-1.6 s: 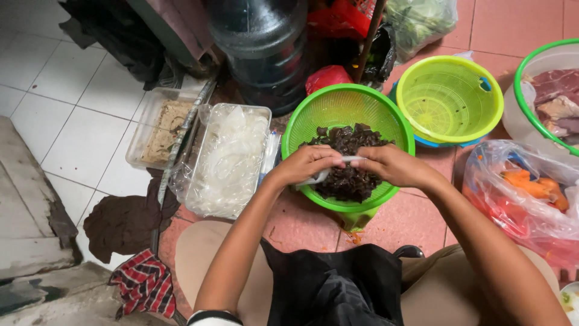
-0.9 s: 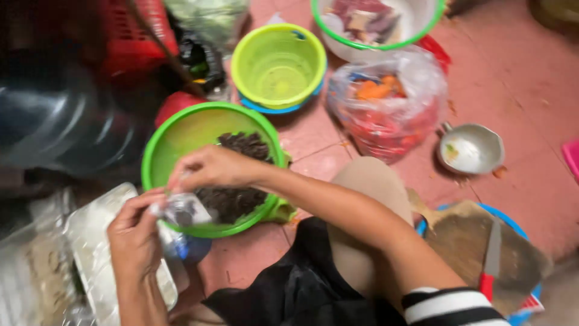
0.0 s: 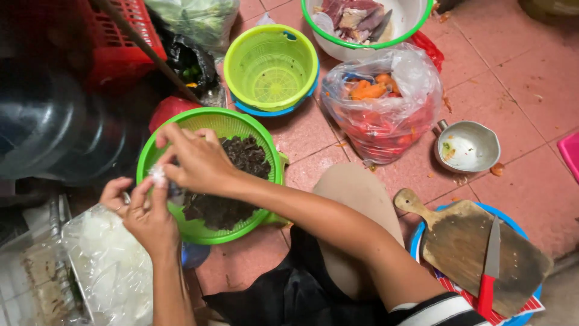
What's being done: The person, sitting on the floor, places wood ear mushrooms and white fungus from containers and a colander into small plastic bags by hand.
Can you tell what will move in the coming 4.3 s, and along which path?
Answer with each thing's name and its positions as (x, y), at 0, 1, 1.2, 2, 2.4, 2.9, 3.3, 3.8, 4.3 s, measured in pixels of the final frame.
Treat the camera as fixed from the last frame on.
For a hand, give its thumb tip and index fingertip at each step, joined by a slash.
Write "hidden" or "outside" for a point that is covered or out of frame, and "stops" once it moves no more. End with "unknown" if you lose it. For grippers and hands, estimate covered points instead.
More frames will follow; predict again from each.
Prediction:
small clear plastic bag of mushrooms: (166, 183) (185, 211) (147, 201) (161, 182) (114, 197) hidden hidden hidden hidden
small clear plastic bag of mushrooms: hidden hidden hidden hidden hidden hidden hidden (132, 246) (174, 175)
left hand: (159, 185)/(159, 185) (174, 200)/(190, 196) (124, 189)/(130, 180) (154, 228)/(134, 202) (154, 230)/(142, 222) (91, 264)/(79, 245) (70, 254)/(72, 254) (76, 232)/(71, 236) (159, 176)/(164, 168)
right hand: (166, 171)/(161, 146) (174, 188)/(164, 175) (157, 213)/(138, 194) (166, 189)/(159, 175) (123, 200)/(114, 188) (126, 202)/(132, 196) (132, 186)/(130, 179) (76, 238)/(87, 220) (195, 166)/(183, 154)

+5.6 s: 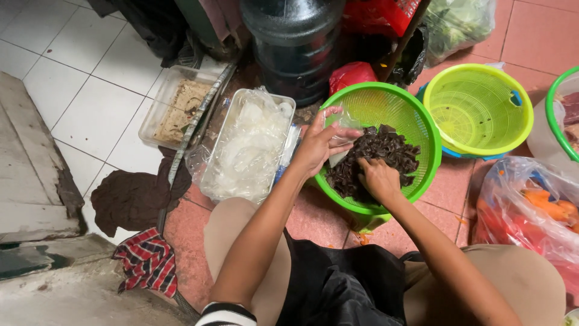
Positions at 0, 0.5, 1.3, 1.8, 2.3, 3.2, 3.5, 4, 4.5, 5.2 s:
small clear plastic bag of mushrooms: (341, 138) (338, 141) (360, 153) (359, 147) (328, 134) (352, 152) (357, 151) (355, 150) (364, 172) (352, 163)
left hand: (336, 123)/(341, 113) (333, 131)/(346, 123) (336, 124)/(367, 128) (331, 119)/(363, 123) (295, 100)/(336, 110) (334, 123)/(365, 133) (348, 140)/(363, 136) (366, 144)/(353, 125) (377, 155)/(375, 172) (356, 152)/(355, 165)
right hand: (361, 174)/(362, 163) (391, 153)/(387, 147) (378, 137)/(378, 126) (392, 132)/(394, 127) (388, 152)/(395, 153) (370, 146)/(371, 139) (369, 144)/(372, 133) (357, 159)/(359, 124) (394, 127)/(402, 92) (372, 145)/(387, 111)

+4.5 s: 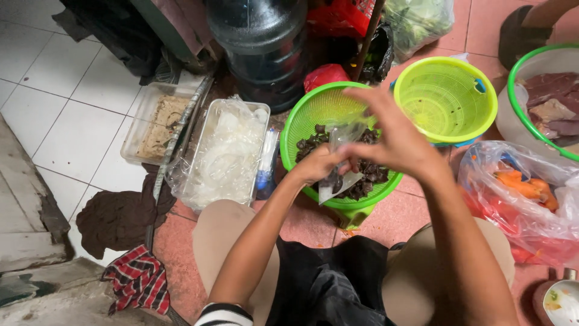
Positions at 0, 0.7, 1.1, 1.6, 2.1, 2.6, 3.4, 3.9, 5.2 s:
small clear plastic bag of mushrooms: (339, 168) (329, 161) (322, 162) (322, 166) (350, 171) (338, 170) (346, 154) (337, 171) hidden
left hand: (352, 151)/(353, 167) (334, 150)/(335, 162) (336, 152)/(336, 163) (330, 161)/(335, 159) (334, 158)/(337, 155) (334, 157)/(340, 148) (342, 153)/(339, 149) (335, 152)/(342, 147) (274, 141)/(273, 138)
right hand: (356, 121)/(360, 87) (342, 140)/(351, 107) (354, 142)/(350, 115) (353, 153)/(356, 167) (345, 163)/(340, 165) (339, 172)/(341, 153) (350, 147)/(366, 126) (347, 155)/(351, 149) (318, 156)/(323, 136)

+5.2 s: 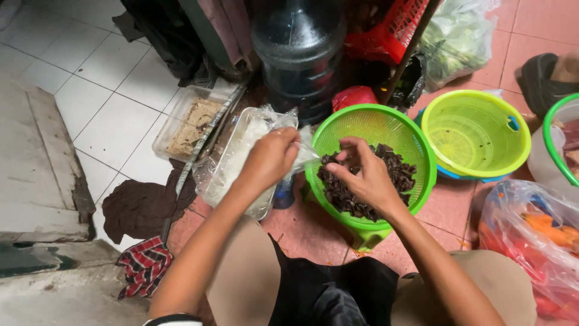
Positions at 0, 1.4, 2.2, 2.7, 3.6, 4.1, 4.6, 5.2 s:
small clear plastic bag of mushrooms: (301, 151) (326, 153) (331, 162) (352, 165) (337, 156) (332, 154) (330, 155) (354, 178)
left hand: (293, 144)/(292, 142) (316, 141)/(332, 139) (316, 142)/(334, 143) (323, 148)/(355, 145) (305, 135)/(333, 131) (299, 133)/(329, 130) (297, 133)/(329, 132) (331, 149)/(362, 157)
right hand: (333, 164)/(340, 146) (359, 201)/(351, 191) (377, 160)/(373, 156) (369, 157)/(368, 146) (377, 207)/(386, 204) (393, 183)/(396, 184) (382, 191)/(379, 188) (364, 165)/(371, 152)

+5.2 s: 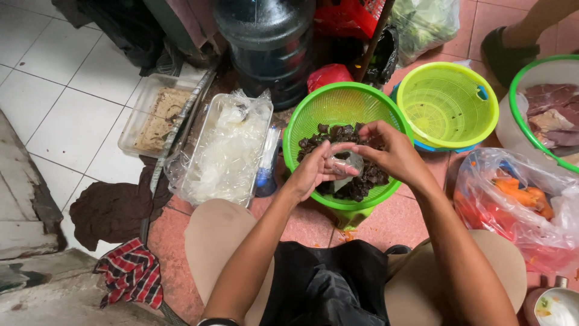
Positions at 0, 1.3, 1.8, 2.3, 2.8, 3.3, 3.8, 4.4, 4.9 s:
small clear plastic bag of mushrooms: (346, 168) (334, 170) (348, 185) (321, 194) (340, 158) (346, 177) (331, 148) (342, 146) (342, 161)
left hand: (320, 139)/(351, 145) (339, 161)/(346, 169) (355, 178)/(354, 176) (341, 188)/(332, 183) (335, 159)/(337, 153) (344, 159)/(347, 156) (324, 144)/(327, 137) (340, 142)/(336, 137) (335, 142)/(337, 138)
right hand: (355, 154)/(361, 139) (368, 136)/(368, 107) (340, 148)/(344, 134) (352, 186)/(349, 169) (358, 174)/(344, 176) (353, 160)/(353, 151) (329, 154)/(331, 130) (347, 134)/(360, 118) (348, 150)/(347, 143)

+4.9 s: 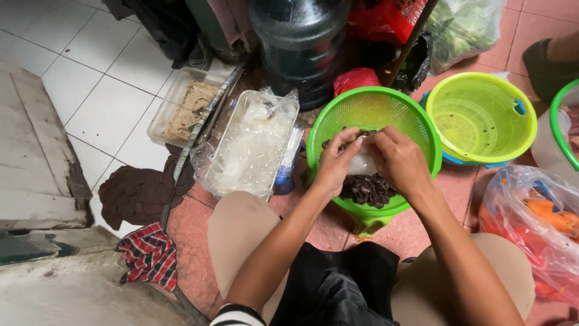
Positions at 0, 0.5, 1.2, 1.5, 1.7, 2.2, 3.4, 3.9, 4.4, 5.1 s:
small clear plastic bag of mushrooms: (362, 160) (364, 177) (351, 147) (352, 149) (326, 146) (256, 112) stops
small clear plastic bag with white fungus: hidden hidden hidden hidden hidden hidden (367, 152) (335, 119) (329, 123) (352, 148)
left hand: (355, 142)/(358, 137) (358, 161)/(366, 170) (342, 154)/(341, 131) (344, 157)/(341, 137) (320, 141)/(318, 135) (261, 175)/(255, 160) (356, 130)/(360, 141) (327, 113)/(343, 109) (321, 114)/(335, 113) (347, 135)/(361, 134)
right hand: (369, 150)/(368, 142) (380, 135)/(377, 128) (368, 162)/(371, 125) (364, 157)/(368, 132) (370, 153)/(379, 128) (368, 162)/(371, 139) (386, 142)/(387, 132) (346, 184)/(337, 164) (345, 186)/(335, 178) (384, 151)/(382, 141)

